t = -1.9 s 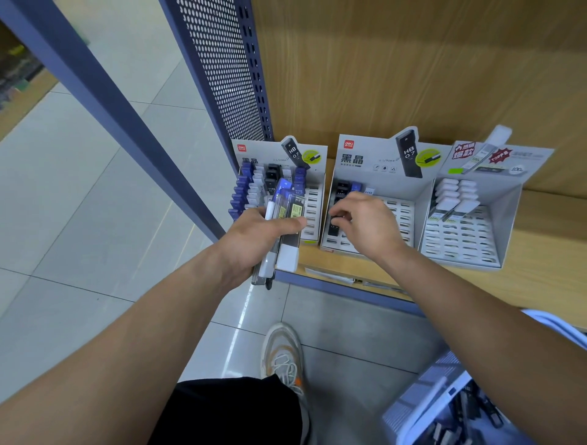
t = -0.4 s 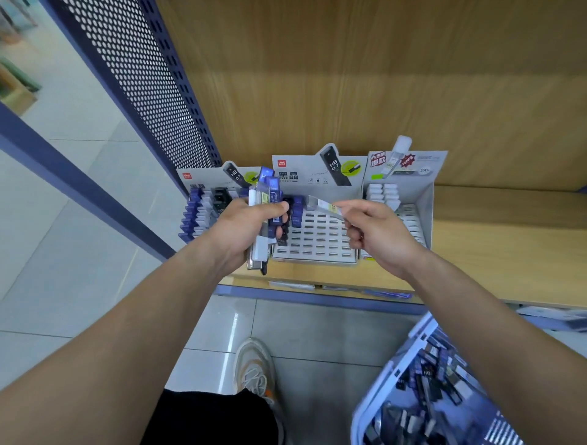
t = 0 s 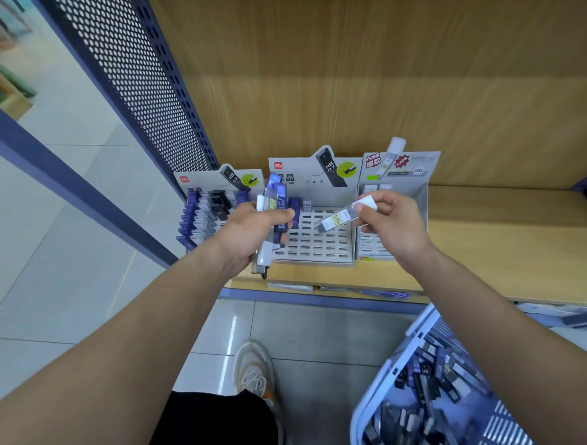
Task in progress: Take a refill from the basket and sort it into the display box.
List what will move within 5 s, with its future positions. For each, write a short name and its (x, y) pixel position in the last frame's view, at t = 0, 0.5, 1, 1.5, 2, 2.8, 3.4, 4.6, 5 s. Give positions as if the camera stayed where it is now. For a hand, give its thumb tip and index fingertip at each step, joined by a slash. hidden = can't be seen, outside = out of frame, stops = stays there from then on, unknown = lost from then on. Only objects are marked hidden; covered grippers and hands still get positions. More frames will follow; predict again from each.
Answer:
bunch of pencil lead refill cases: (270, 225) (326, 228) (317, 226) (314, 223) (329, 222) (312, 220) (240, 235) (226, 238) (227, 238)
white-capped clear refill case: (346, 216) (398, 214) (378, 214) (371, 212) hidden hidden hidden hidden hidden
blue refill case: hidden hidden hidden hidden (348, 212) (352, 195) (321, 210) (294, 222) (290, 225)
blue refill case: hidden hidden hidden hidden hidden (318, 186) (244, 204) (229, 209) (230, 209)
left hand: (291, 213)/(290, 220) (348, 227)/(343, 227) (338, 225)/(334, 227) (337, 222)/(331, 219) (354, 227)/(350, 219) (337, 210)/(337, 213) (265, 228)/(259, 232) (251, 233)/(244, 232) (252, 235)/(246, 233)
right hand: (359, 207)/(358, 203) (406, 205)/(405, 203) (384, 211)/(381, 211) (376, 209)/(371, 207) (351, 197)/(356, 195) (364, 183)/(366, 188) (326, 198)/(322, 201) (305, 220)/(301, 218) (297, 224)/(292, 221)

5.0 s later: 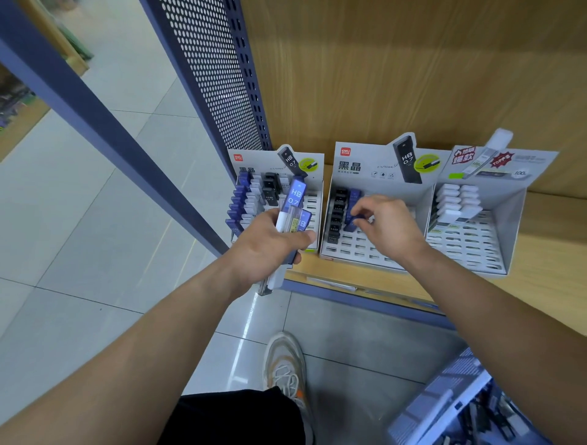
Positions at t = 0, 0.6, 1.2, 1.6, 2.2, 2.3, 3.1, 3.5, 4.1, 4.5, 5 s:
bunch of pencil lead refill cases: (286, 231) (297, 235) (307, 251) (267, 247) (257, 257) (257, 257) (281, 259) (313, 259) (305, 252) (280, 255) (279, 257)
blue refill case: (293, 199) (307, 199) (335, 189) (343, 198) (355, 228) (353, 229) hidden hidden (358, 233) hidden hidden
blue refill case: hidden hidden (326, 236) (278, 233) (270, 243) (270, 243) (297, 243) (336, 247) (383, 208) (359, 236) (350, 238)
left hand: (315, 231)/(307, 228) (327, 234)/(319, 232) (347, 239)/(331, 240) (292, 231)/(287, 238) (286, 243)/(276, 247) (286, 243)/(276, 245) (315, 246)/(304, 254) (347, 250)/(343, 259) (336, 235)/(332, 243) (312, 242)/(305, 241) (310, 242)/(303, 244)
right hand: (357, 220)/(352, 217) (334, 185)/(326, 177) (354, 170)/(346, 186) (349, 182)/(349, 181) (360, 223)/(357, 218) (358, 224)/(356, 219) (332, 217)/(323, 222) (345, 225)/(342, 230) (401, 192)/(400, 195) (365, 227)/(365, 228) (355, 238)/(352, 238)

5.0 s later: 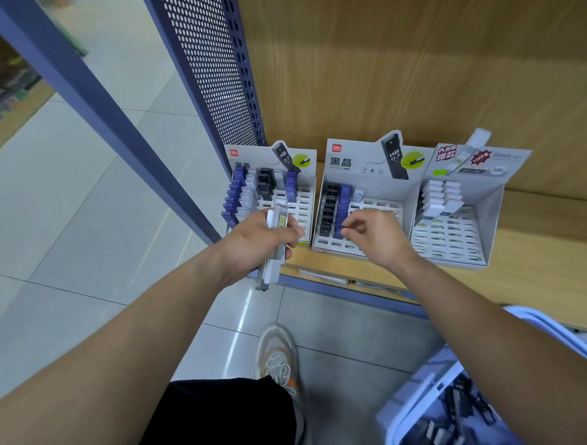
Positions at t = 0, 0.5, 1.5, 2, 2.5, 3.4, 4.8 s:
bunch of pencil lead refill cases: (272, 245) (283, 243) (280, 240) (271, 236) (278, 228) (380, 235) (416, 258)
white-capped clear refill case: hidden hidden (316, 215) (327, 215) (332, 222) (479, 220) (457, 216)
left hand: (303, 231)/(296, 233) (317, 230)/(309, 235) (321, 221)/(312, 231) (311, 207)/(303, 222) (309, 210)/(306, 213) (404, 233)/(401, 231) (438, 237)/(440, 244)
right hand: (345, 230)/(343, 230) (336, 197)/(330, 199) (338, 196)/(322, 188) (329, 211)/(332, 216) (329, 230)/(321, 217) (486, 203)/(489, 197) (473, 220)/(469, 217)

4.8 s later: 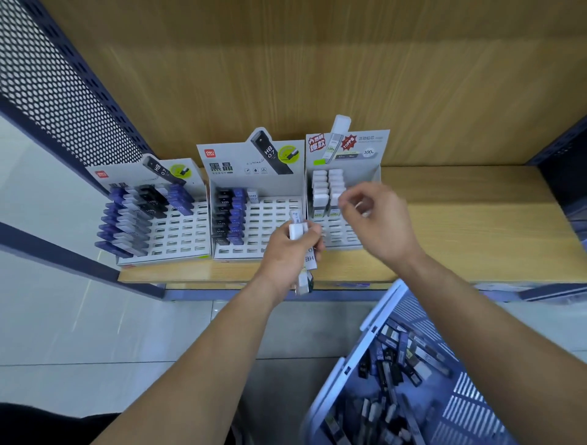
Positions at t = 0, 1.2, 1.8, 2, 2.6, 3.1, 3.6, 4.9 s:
bunch of pencil lead refill cases: (301, 252) (281, 261) (178, 284) (172, 283) (189, 272) (220, 270) (243, 250) (197, 280)
pale translucent refill case: hidden (321, 240) (265, 216) (258, 199) (251, 201) hidden hidden hidden
pale translucent refill case: hidden hidden (180, 254) (171, 252) (186, 240) (224, 237) (273, 216) (249, 205)
left hand: (318, 227)/(320, 234) (297, 223)/(302, 237) (201, 245)/(193, 275) (194, 247)/(183, 275) (209, 241)/(201, 260) (245, 240)/(238, 260) (257, 209)/(264, 217) (214, 248)/(216, 255)
right hand: (345, 205)/(339, 203) (338, 239)/(338, 229) (273, 202)/(274, 200) (264, 189)/(262, 186) (255, 197)/(253, 199) (226, 221)/(222, 227) (287, 212)/(288, 209) (255, 197)/(253, 193)

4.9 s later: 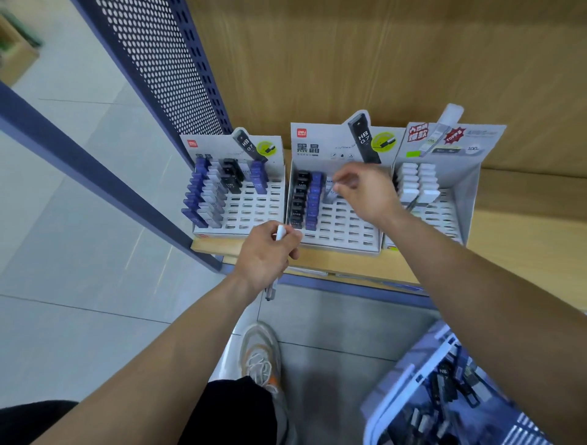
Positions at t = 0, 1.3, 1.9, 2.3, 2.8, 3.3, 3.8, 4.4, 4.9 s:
bunch of pencil lead refill cases: (276, 260) (303, 218) (302, 239) (272, 253) (250, 268) (254, 258) (290, 251) hidden hidden
black refill case: hidden (324, 244) (354, 230) (351, 207) (301, 225) (295, 229) hidden hidden hidden
white-capped clear refill case: hidden hidden hidden hidden hidden (256, 258) (293, 249) (465, 252) (477, 278)
left hand: (296, 230)/(296, 238) (315, 170)/(323, 176) (344, 206)/(341, 216) (296, 226)/(297, 232) (265, 246)/(275, 242) (264, 228)/(273, 229) (298, 209)/(307, 212) (464, 221)/(451, 242) (480, 270)/(470, 273)
right hand: (336, 184)/(334, 179) (330, 252)/(325, 248) (368, 239)/(365, 230) (364, 197)/(369, 192) (305, 218)/(302, 214) (297, 228)/(294, 224) (293, 271)/(307, 279) (464, 275)/(474, 277) (483, 241)/(482, 242)

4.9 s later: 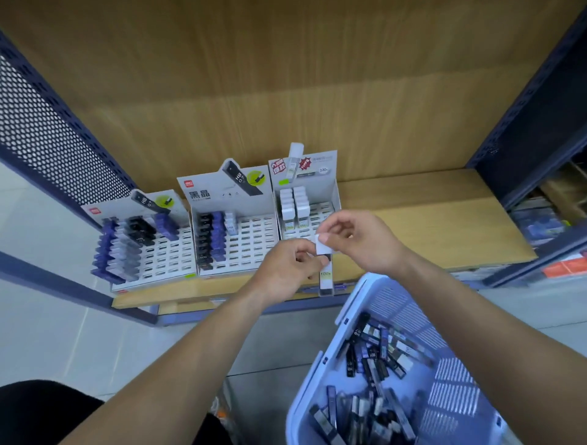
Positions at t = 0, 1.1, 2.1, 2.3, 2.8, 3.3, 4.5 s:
white-capped clear refill case: (325, 263) (290, 223) hidden hidden hidden hidden (287, 220)
black refill case: hidden (243, 282) (268, 248) (253, 248) (238, 234) (246, 212) (241, 214)
left hand: (326, 257)/(322, 261) (246, 265)/(250, 258) (258, 275)/(255, 270) (215, 290)/(210, 282) (210, 297)/(201, 269) (209, 298)/(204, 269) (281, 326)/(276, 293)
right hand: (321, 236)/(320, 236) (291, 217)/(286, 214) (269, 236)/(269, 229) (251, 235)/(251, 233) (235, 225)/(237, 224) (245, 205)/(245, 203) (324, 276)/(325, 256)

